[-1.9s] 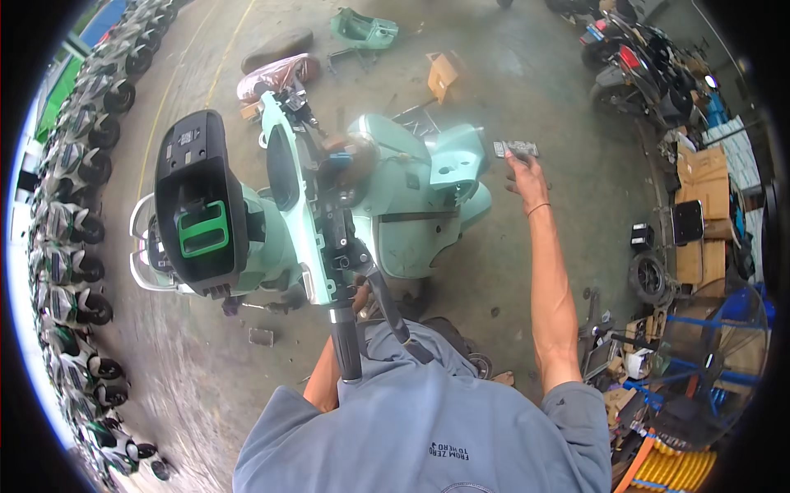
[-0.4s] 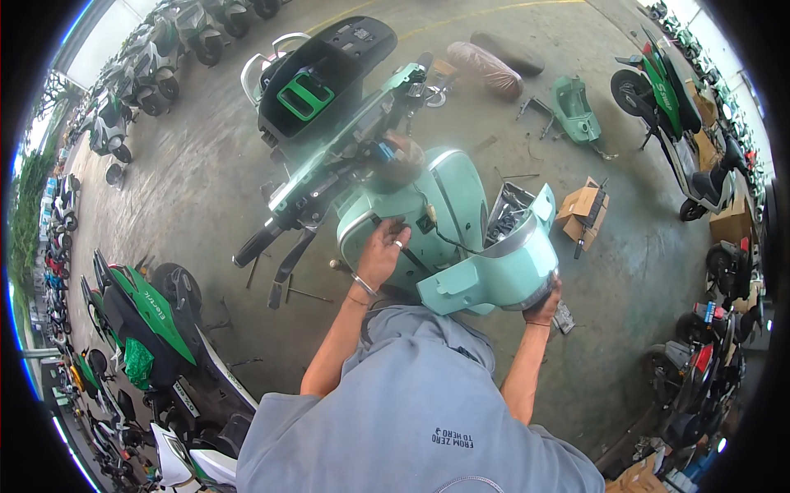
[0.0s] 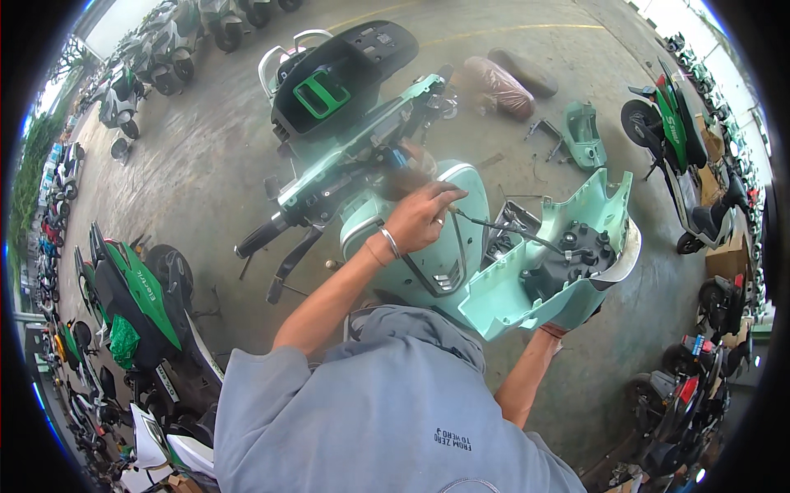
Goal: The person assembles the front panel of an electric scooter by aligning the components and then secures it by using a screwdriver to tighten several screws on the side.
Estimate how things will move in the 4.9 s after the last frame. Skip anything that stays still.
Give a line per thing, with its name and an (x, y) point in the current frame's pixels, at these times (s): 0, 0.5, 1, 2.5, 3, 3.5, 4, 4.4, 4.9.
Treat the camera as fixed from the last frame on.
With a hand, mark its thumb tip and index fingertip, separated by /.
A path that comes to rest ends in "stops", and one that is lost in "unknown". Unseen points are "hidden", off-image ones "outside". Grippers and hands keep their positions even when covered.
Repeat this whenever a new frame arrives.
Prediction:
mint green headlight cover panel: (562, 265) (503, 260) (481, 256) (439, 271) (448, 284) (449, 289) (445, 280) (421, 257) (439, 276)
left hand: (446, 214)/(464, 194) (387, 245)/(422, 241) (381, 281)/(392, 275) (380, 311)/(379, 309) (383, 307)/(383, 303) (389, 305)/(391, 304) (373, 289)/(380, 296) (356, 292)/(362, 299) (350, 280)/(352, 296)
right hand: (570, 285)/(592, 280) (524, 282)/(538, 265) (535, 283)/(516, 257) (515, 202)/(530, 180) (408, 171)/(413, 138) (396, 150)/(405, 140) (424, 180)/(396, 162) (433, 174)/(405, 165) (409, 168)/(390, 151)

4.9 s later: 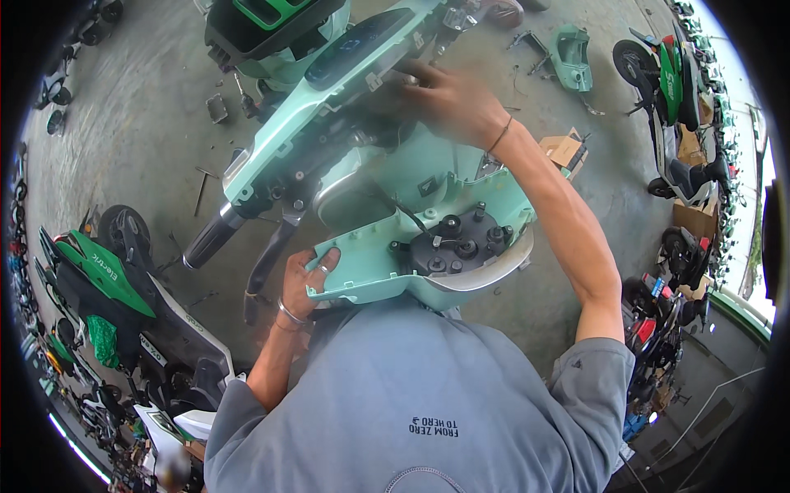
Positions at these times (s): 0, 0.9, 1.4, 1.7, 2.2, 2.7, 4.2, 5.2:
mint green headlight cover panel: (447, 253) (455, 249) (450, 251) (452, 251) (452, 256) (438, 257) (450, 251) (515, 203)
mint scooter handlebar with display: (346, 86) (351, 88) (343, 96) (354, 92) (338, 107) (342, 59) (318, 91) (342, 82)
left hand: (334, 252)/(336, 265) (339, 254)/(346, 256) (340, 250)/(343, 265) (343, 255)/(347, 266) (343, 263)/(342, 272) (325, 245)/(321, 257) (334, 247)/(338, 259) (371, 260)/(381, 259)
right hand: (413, 109)/(389, 87) (426, 129)/(424, 120) (430, 113)/(428, 95) (431, 102)/(406, 88) (424, 101)/(401, 86) (406, 94)/(386, 76) (405, 121)/(370, 104) (540, 226)/(566, 206)

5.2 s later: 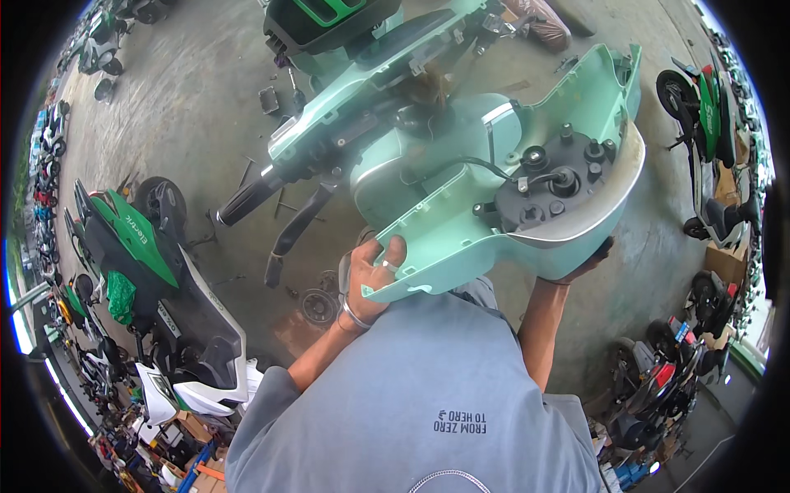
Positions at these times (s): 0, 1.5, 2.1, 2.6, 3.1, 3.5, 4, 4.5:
mint green headlight cover panel: (543, 203) (560, 189) (522, 162) (498, 147) (506, 148) (502, 147) (508, 155) (500, 162)
mint scooter handlebar with display: (383, 80) (383, 80) (383, 80) (383, 80) (385, 74) (387, 72) (387, 69) (389, 65)
left hand: (395, 241)/(406, 246) (446, 115)/(445, 92) (340, 202)/(378, 165) (385, 74)/(390, 33) (422, 75)/(425, 23) (424, 65)/(460, 33) (411, 102)/(411, 84) (405, 114)/(396, 80)
right hand: (569, 234)/(596, 216) (609, 219)/(597, 194) (602, 172)/(568, 145) (591, 149)/(557, 125) (595, 157)/(564, 134) (592, 156)/(561, 129) (598, 166)/(568, 138) (600, 178)/(572, 148)

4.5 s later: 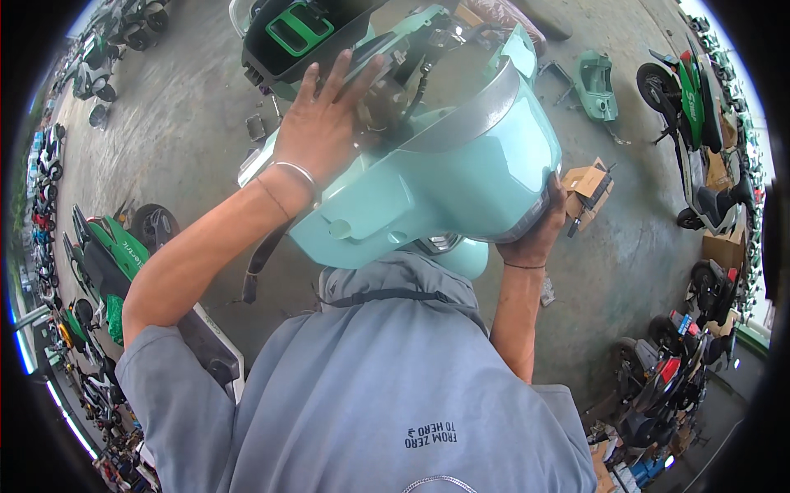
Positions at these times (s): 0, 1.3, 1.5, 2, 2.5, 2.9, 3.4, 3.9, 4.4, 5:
mint green headlight cover panel: (457, 173) (446, 219) (441, 219) (429, 217) (416, 218) (428, 220) (424, 211) (418, 201) (420, 196) (430, 195)
mint scooter handlebar with display: (352, 89) (362, 95) (368, 98) (386, 122) (367, 112) (377, 104) (374, 94) (377, 94) (370, 88) (363, 102)
left hand: (361, 136)/(351, 104) (220, 165)/(216, 169) (217, 161)/(213, 165) (223, 167)/(220, 172) (239, 156)/(236, 137) (318, 158)/(326, 155) (327, 133)/(329, 130) (346, 126)/(356, 117) (317, 129)/(332, 119) (238, 221)/(234, 201)
right hand: (560, 177)/(531, 151) (484, 251)/(508, 230) (464, 256)/(498, 236) (497, 259)/(491, 227) (477, 261)/(478, 228) (488, 265)/(492, 232) (488, 262)/(484, 229) (491, 250)/(482, 214) (491, 238)/(479, 204) (503, 222)/(490, 188)

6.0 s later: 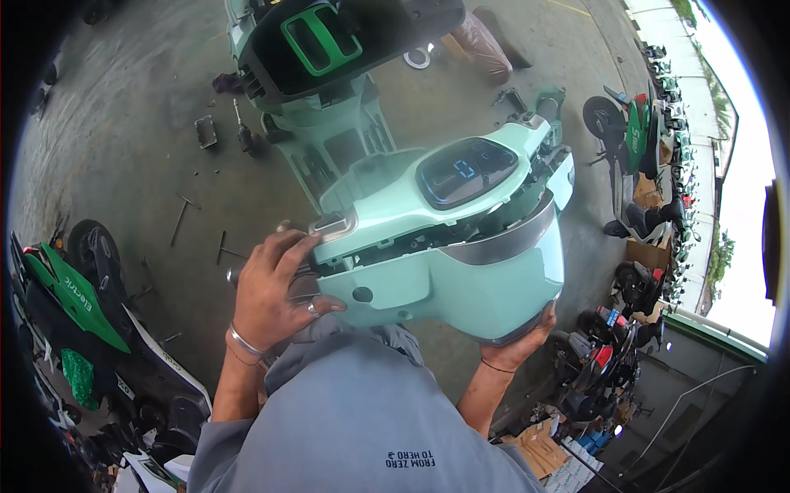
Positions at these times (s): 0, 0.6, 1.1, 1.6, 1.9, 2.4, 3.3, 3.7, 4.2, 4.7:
mint green headlight cover panel: (481, 281) (489, 281) (486, 281) (484, 280) (479, 272) (483, 272) (490, 274) (492, 273) (484, 278) (455, 205)
mint scooter handlebar with display: (447, 187) (453, 192) (452, 192) (446, 190) (445, 189) (449, 189) (454, 197) (450, 195) (455, 201) (458, 196)
left hand: (344, 307)/(316, 237) (346, 327)/(314, 245) (339, 342)/(314, 247) (347, 336)/(328, 240) (352, 319)/(324, 229) (353, 328)/(319, 218) (354, 299)/(324, 213) (367, 305)/(335, 211) (365, 295)/(331, 217) (360, 288)/(331, 220)
right hand: (555, 307)/(539, 279) (562, 301)/(548, 280) (557, 291)/(543, 271) (553, 292)/(543, 270) (558, 289)/(544, 266) (555, 291)/(548, 272) (526, 286)/(548, 276) (489, 296)/(553, 281) (581, 305)/(581, 278) (567, 163)/(581, 106)

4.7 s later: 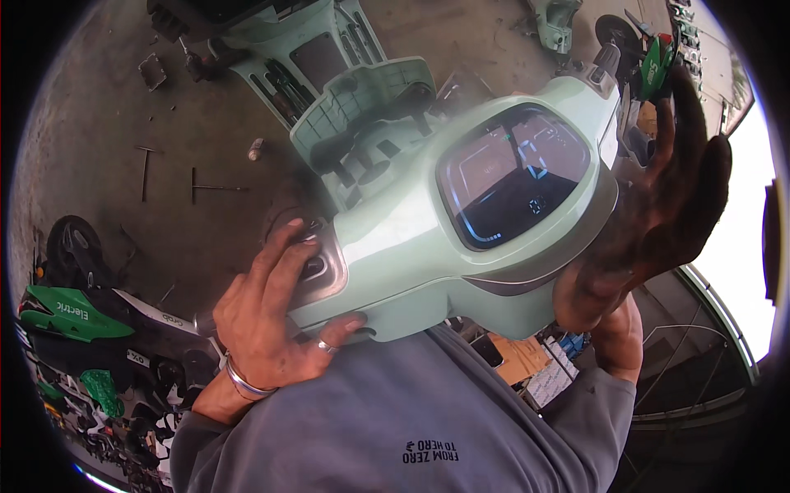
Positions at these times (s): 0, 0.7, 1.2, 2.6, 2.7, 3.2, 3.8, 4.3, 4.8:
mint green headlight cover panel: (512, 293) (510, 272) (442, 205) (449, 179) (457, 188) (471, 190) (465, 168) (460, 170) (466, 113)
mint scooter handlebar with display: (494, 187) (508, 178) (371, 152) (481, 160) (475, 162) (460, 131) (451, 133) (450, 129) (507, 58)
left hand: (362, 323)/(305, 242) (353, 318)/(293, 246) (456, 122)/(383, 64) (355, 321)/(313, 189) (346, 332)/(294, 199) (330, 317)/(266, 196) (337, 315)/(284, 209) (328, 307)/(267, 218) (269, 307)/(197, 277)
right hand: (686, 294)/(728, 179) (686, 197)/(678, 153) (611, 122)/(603, 95) (549, 240)/(545, 210) (550, 265)/(548, 233) (508, 322)/(527, 292) (448, 280)/(475, 261) (424, 265)/(431, 264) (370, 297)/(367, 296)

